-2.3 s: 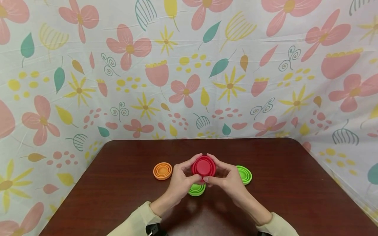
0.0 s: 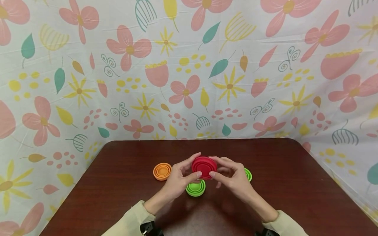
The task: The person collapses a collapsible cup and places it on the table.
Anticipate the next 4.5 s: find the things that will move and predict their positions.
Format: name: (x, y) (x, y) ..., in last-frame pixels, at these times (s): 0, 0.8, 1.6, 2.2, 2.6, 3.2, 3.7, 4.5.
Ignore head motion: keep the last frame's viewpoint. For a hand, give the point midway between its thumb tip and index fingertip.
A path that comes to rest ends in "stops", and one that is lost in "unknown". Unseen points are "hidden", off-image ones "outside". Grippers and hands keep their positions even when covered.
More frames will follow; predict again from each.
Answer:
red collapsible cup: (204, 168) (204, 167) (204, 169) (203, 169) (202, 169) (199, 163) stops
left hand: (208, 164) (208, 162) (208, 165) (207, 166) (208, 168) (202, 162) (198, 162) (196, 162)
right hand: (216, 165) (217, 169) (214, 167) (212, 169) (210, 169) (205, 162) stops

